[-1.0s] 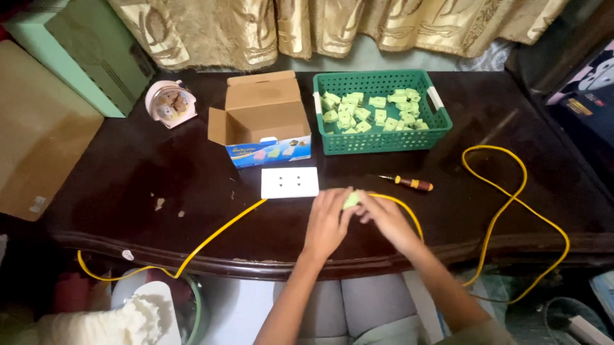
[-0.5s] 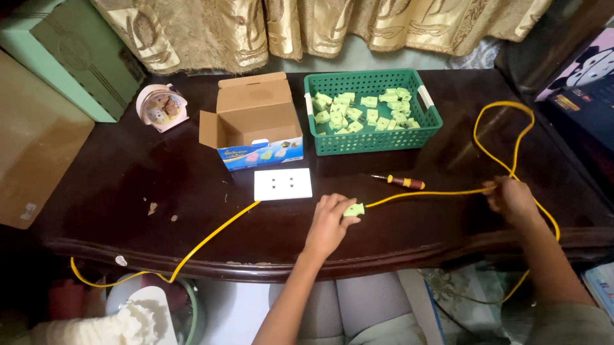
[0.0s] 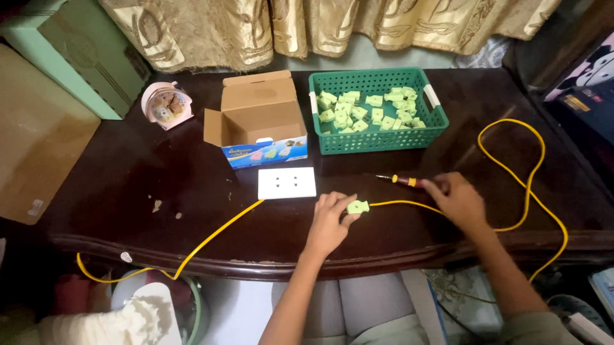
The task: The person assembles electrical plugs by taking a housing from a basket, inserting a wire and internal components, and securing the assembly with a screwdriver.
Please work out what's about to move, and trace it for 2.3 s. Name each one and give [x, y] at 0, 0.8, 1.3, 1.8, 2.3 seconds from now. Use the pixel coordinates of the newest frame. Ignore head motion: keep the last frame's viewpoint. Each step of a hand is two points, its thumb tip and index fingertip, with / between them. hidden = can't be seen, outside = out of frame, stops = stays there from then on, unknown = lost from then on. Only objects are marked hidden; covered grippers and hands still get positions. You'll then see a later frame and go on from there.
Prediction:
red and yellow screwdriver: [405, 181] [392, 166] [387, 183] [377, 187] [365, 189]
left hand: [359, 217]/[357, 199] [359, 221]/[364, 211] [360, 217]/[359, 202] stops
right hand: [423, 182]/[438, 181] [409, 169]/[401, 177] [402, 177]/[400, 175] [379, 182]/[382, 174] [373, 182]/[364, 163]

